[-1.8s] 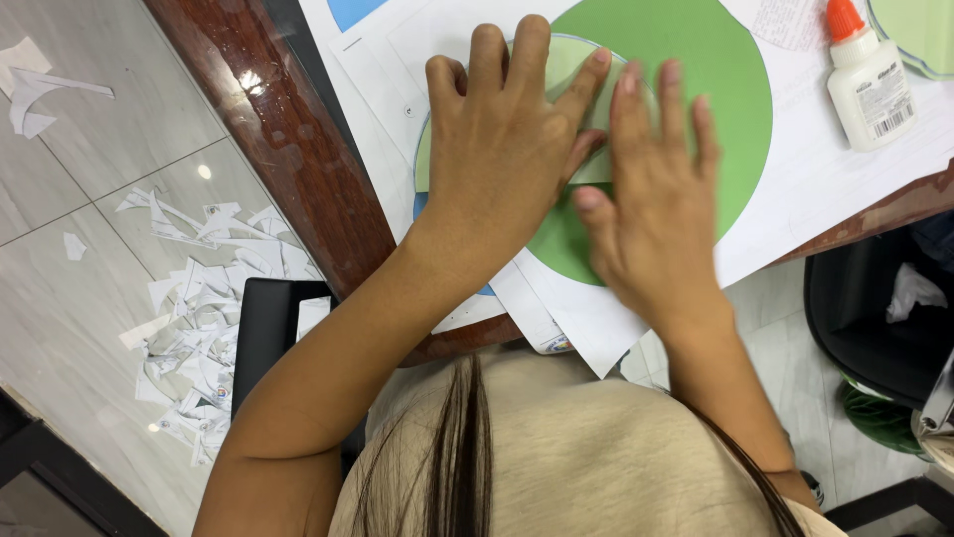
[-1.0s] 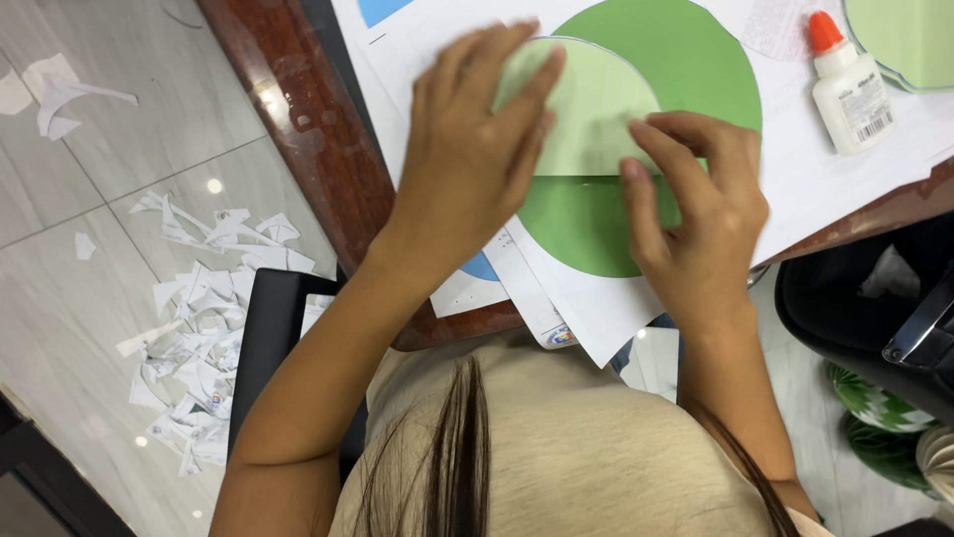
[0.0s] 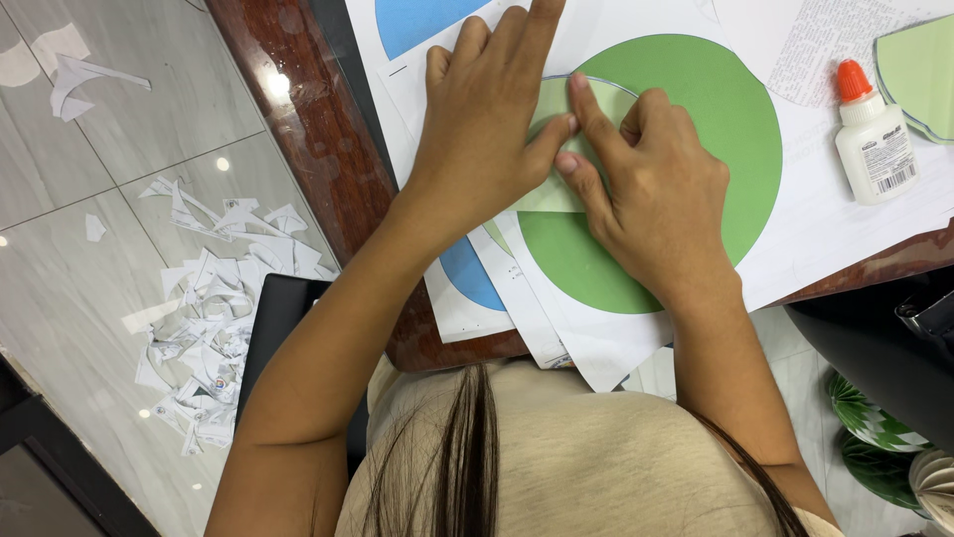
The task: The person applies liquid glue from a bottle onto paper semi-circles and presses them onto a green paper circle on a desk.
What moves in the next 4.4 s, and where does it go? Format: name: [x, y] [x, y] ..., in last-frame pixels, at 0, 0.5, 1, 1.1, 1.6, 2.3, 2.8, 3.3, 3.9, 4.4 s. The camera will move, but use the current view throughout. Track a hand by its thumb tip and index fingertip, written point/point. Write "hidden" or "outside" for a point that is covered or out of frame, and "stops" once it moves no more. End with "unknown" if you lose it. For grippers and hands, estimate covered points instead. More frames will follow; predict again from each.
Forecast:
light green paper semicircle stack: [555, 149] [564, 139] [565, 142] [565, 143] [565, 148] [552, 141] [558, 147] [554, 135] [564, 143] [606, 151]
left hand: [568, 126]/outside [515, 11]/[485, 32] [552, 177]/[532, 112] [557, 155]/[537, 79] unknown
right hand: [557, 156]/[573, 82] [600, 169]/[625, 95] [601, 134]/[636, 142] [605, 128]/[640, 132] [566, 154]/[629, 119] [551, 127]/[622, 103] [530, 186]/[631, 106] [539, 140]/[625, 96] [582, 234]/[660, 136] [609, 274]/[689, 190]

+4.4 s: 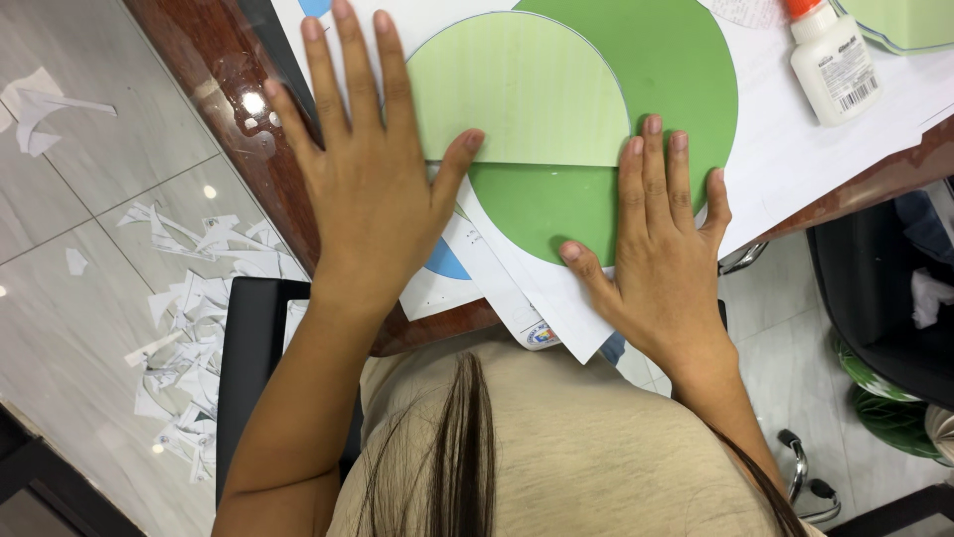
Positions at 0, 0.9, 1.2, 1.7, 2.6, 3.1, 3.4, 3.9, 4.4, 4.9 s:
light green paper semicircle stack: [514, 95] [524, 76] [516, 42] [506, 39] [590, 32] stops
creased light green paper circle: [906, 21] [906, 21] [906, 21] [906, 21] [906, 21] [858, 61] [865, 61] [874, 52] [912, 47] outside
left hand: [480, 130]/[378, 23] [524, 185]/outside [518, 168]/outside [518, 163]/outside [804, 87]/[720, 87] outside outside outside outside outside
right hand: [567, 241]/[638, 145] [572, 168]/[605, 74] [571, 152]/[598, 63] [566, 145]/[576, 80] [936, 102]/[877, 138] outside outside outside outside outside

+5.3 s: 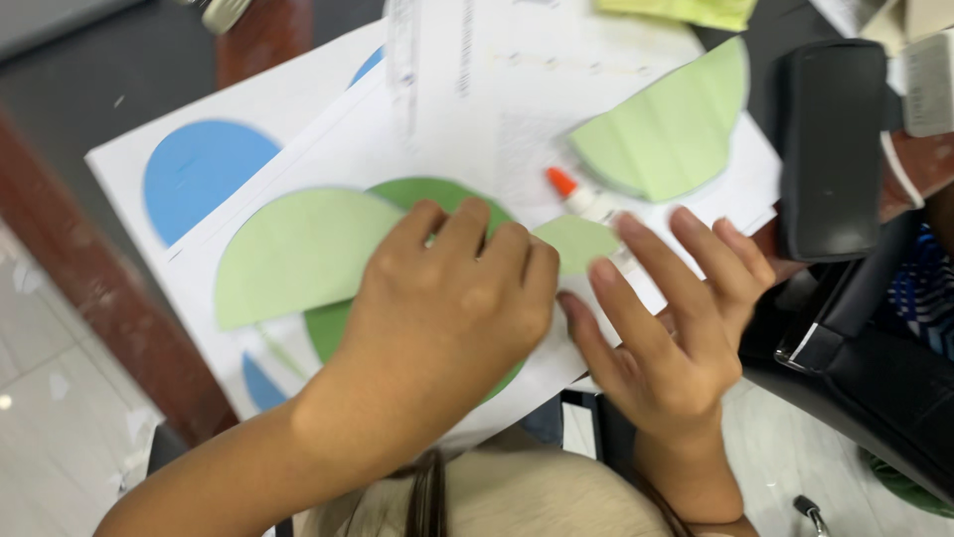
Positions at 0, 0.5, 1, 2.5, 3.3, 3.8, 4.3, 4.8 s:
creased light green paper circle: [569, 243] [496, 275] [510, 295] [496, 286] [501, 300] [489, 292] [494, 287] [482, 296]
white glue bottle with orange tip: [593, 206] [593, 206] [593, 206] [593, 206] [593, 206] [593, 206] [615, 194] [570, 256]
left hand: [499, 287]/[496, 285] [394, 310]/[416, 272] [410, 343]/[430, 302] [437, 306]/[424, 266] [464, 397]/[444, 392] [471, 373]/[466, 333] [479, 363]/[498, 304] [500, 364]/[506, 304]
right hand: [579, 285]/[606, 262] [534, 296]/[520, 292] [527, 323]/[509, 311] [523, 280]/[531, 257] [501, 282]/[507, 263] [614, 210]/[616, 171] [640, 207]/[651, 185] [646, 231]/[602, 251]

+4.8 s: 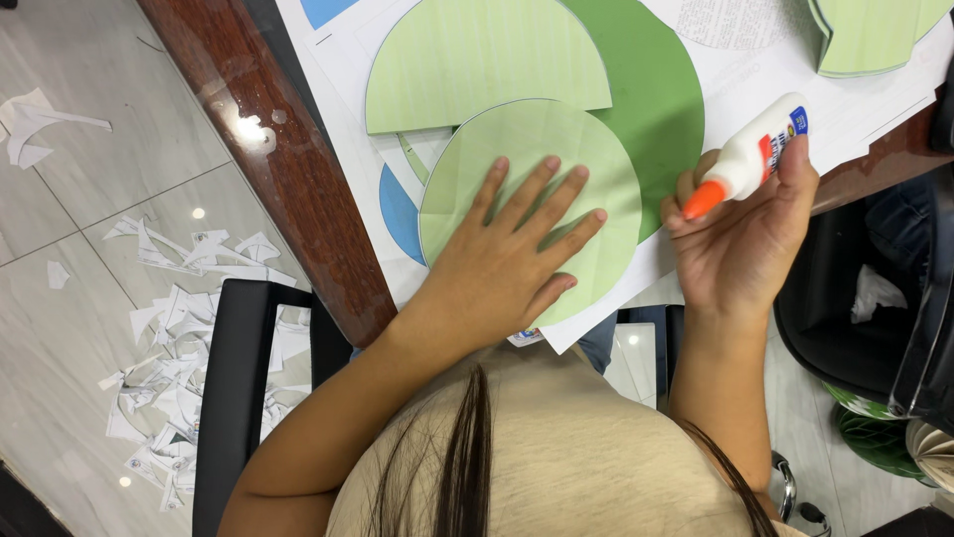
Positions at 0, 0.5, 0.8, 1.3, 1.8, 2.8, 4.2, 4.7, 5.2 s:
creased light green paper circle: [531, 212] [526, 205] [521, 197] [503, 182] [536, 179] [524, 172] [518, 167] stops
white glue bottle with orange tip: [756, 151] [721, 169] [700, 225] [791, 185] [737, 229] [710, 239] [669, 241] [672, 243] [687, 236]
left hand: [572, 282]/[597, 215] [556, 271]/[571, 235] [521, 245]/[503, 196] [529, 273]/[569, 228] [552, 303]/[566, 285] [536, 295]/[563, 255] [547, 300]/[581, 260] [548, 300]/[580, 263] [546, 308]/[580, 264]
right hand: [806, 149]/[734, 168] [740, 177]/[704, 166] [706, 223]/[722, 201] [823, 202]/[753, 198] [760, 232]/[711, 228] [714, 249]/[700, 222] [665, 243]/[666, 225] [662, 243]/[670, 228] [678, 235]/[681, 220]

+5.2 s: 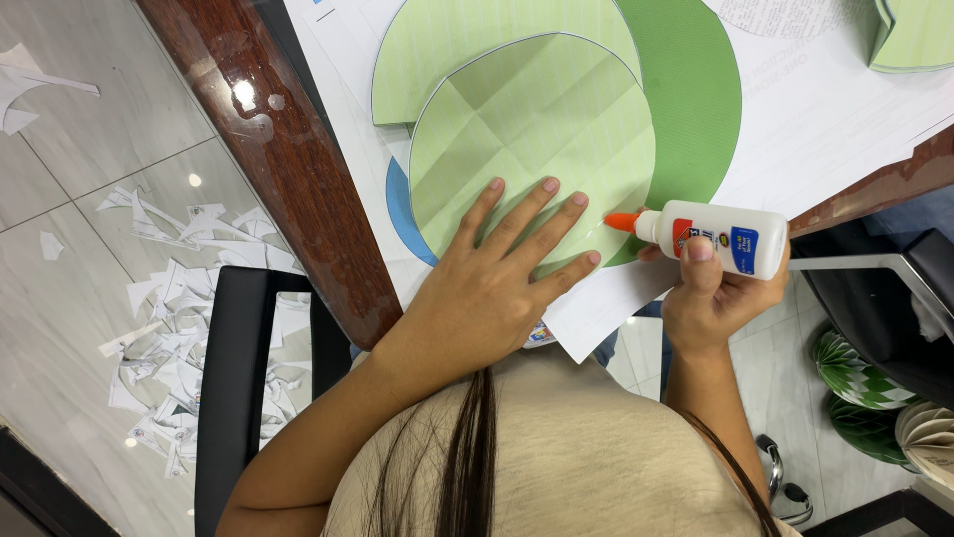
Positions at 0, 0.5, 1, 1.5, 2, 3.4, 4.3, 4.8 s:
creased light green paper circle: [532, 155] [529, 156] [527, 156] [540, 163] [534, 173] stops
white glue bottle with orange tip: [713, 237] [736, 221] [757, 202] [864, 181] [677, 165] [666, 175] [692, 159] [716, 144]
left hand: [557, 305]/[595, 261] [554, 310]/[592, 262] [554, 322]/[591, 261] [551, 285]/[565, 266] [524, 281]/[555, 209] stops
right hand: [699, 234]/[701, 216] [724, 216]/[726, 201] [750, 198]/[765, 181] [860, 198]/[805, 181] [656, 175]/[678, 162] [641, 183]/[678, 145] [667, 165]/[721, 122] [691, 147]/[740, 120]

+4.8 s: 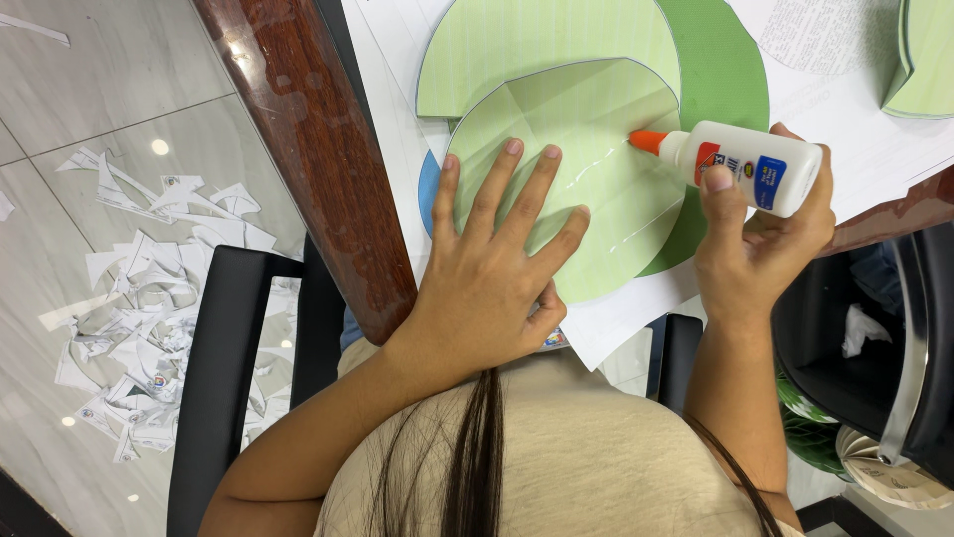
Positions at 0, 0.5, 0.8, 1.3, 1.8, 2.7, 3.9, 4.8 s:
creased light green paper circle: [565, 179] [565, 177] [565, 177] [572, 183] [576, 198] hidden [571, 196] [585, 208]
white glue bottle with orange tip: [741, 164] [775, 152] [810, 145] [769, 155] [674, 168] [654, 162] [720, 110] [870, 88]
left hand: [543, 287]/[580, 219] [542, 285]/[580, 219] [542, 283]/[578, 218] [549, 288]/[568, 203] [566, 307]/[553, 166] unknown
right hand: [719, 165]/[763, 144] [752, 158]/[798, 136] [798, 150]/[832, 133] [759, 165]/[793, 147] [647, 171]/[688, 150] [630, 166]/[668, 148] [695, 114]/[737, 120] [836, 109]/[876, 103]

